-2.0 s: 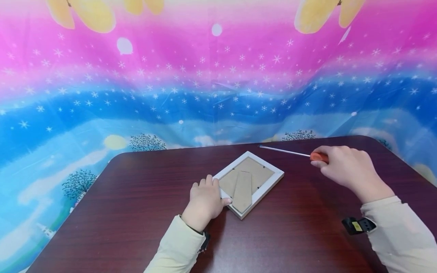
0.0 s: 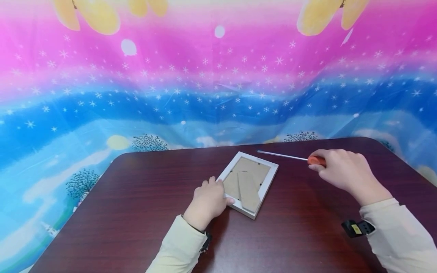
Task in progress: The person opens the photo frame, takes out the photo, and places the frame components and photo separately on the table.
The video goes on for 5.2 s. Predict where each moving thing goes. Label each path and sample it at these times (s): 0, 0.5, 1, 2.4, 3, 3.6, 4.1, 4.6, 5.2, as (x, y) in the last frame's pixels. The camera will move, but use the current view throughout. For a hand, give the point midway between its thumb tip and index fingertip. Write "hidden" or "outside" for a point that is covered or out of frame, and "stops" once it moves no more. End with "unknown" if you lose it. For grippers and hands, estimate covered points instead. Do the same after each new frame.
screwdriver with orange and black handle: (309, 160) (308, 161) (308, 161) (308, 161) (305, 162) (294, 168) (288, 171) (285, 173) (281, 175)
right hand: (314, 164) (313, 164) (313, 164) (313, 165) (310, 166) (298, 171) (293, 175) (289, 177) (286, 177)

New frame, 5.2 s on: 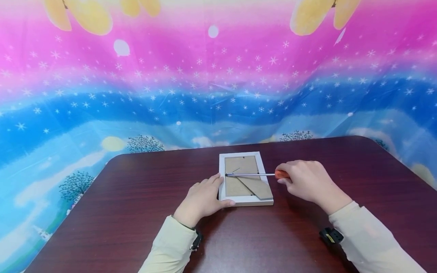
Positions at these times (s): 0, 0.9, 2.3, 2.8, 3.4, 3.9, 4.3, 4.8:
screwdriver with orange and black handle: (277, 174) (266, 161) (237, 148) (223, 145) (233, 146) (252, 154) (263, 160) (272, 170)
right hand: (281, 177) (276, 163) (243, 151) (223, 158) (235, 158) (263, 161) (275, 163) (278, 172)

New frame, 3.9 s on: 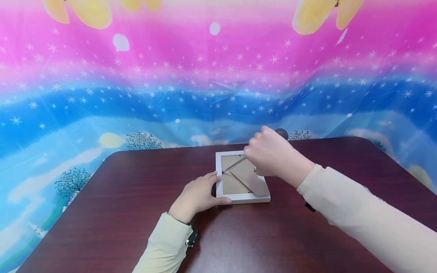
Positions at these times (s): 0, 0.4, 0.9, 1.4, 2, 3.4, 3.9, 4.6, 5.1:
screwdriver with orange and black handle: (253, 153) (263, 159) (272, 169) (273, 174) (283, 169) stops
left hand: (229, 189) (229, 189) (229, 188) (229, 188) (228, 186) (228, 190) (229, 192) (232, 194) (236, 197)
right hand: (263, 160) (275, 162) (278, 172) (276, 175) (286, 171) stops

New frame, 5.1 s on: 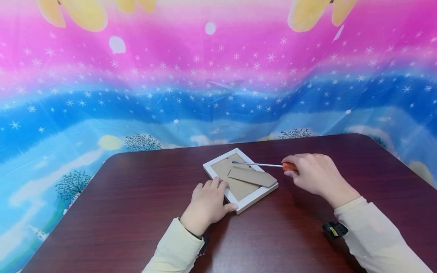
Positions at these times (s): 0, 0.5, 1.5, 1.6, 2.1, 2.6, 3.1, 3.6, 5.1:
screwdriver with orange and black handle: (284, 166) (285, 166) (285, 165) (287, 165) (299, 159) stops
left hand: (234, 196) (234, 191) (228, 189) (229, 190) (228, 190) (230, 193) (235, 198) (229, 184) (223, 195)
right hand: (288, 169) (288, 169) (289, 168) (290, 168) (302, 162) stops

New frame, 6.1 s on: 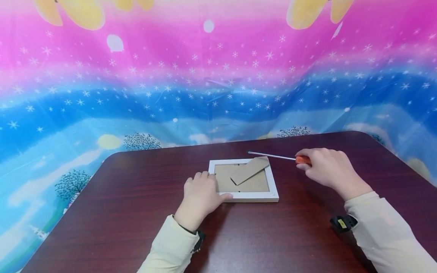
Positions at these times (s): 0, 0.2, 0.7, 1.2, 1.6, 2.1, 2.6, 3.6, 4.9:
screwdriver with orange and black handle: (298, 159) (296, 160) (292, 161) (284, 165) (276, 170) (272, 173) (270, 175) (268, 169) (243, 147)
right hand: (301, 162) (299, 162) (296, 164) (287, 167) (279, 171) (276, 174) (275, 178) (273, 171) (250, 153)

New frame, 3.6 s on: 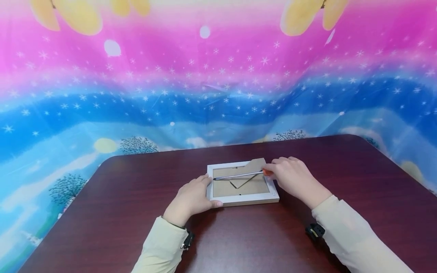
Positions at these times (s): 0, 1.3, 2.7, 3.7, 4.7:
screwdriver with orange and black handle: (264, 172) (239, 150) (239, 148) (206, 144) hidden
right hand: (269, 174) (246, 156) (243, 152) (208, 156) unknown

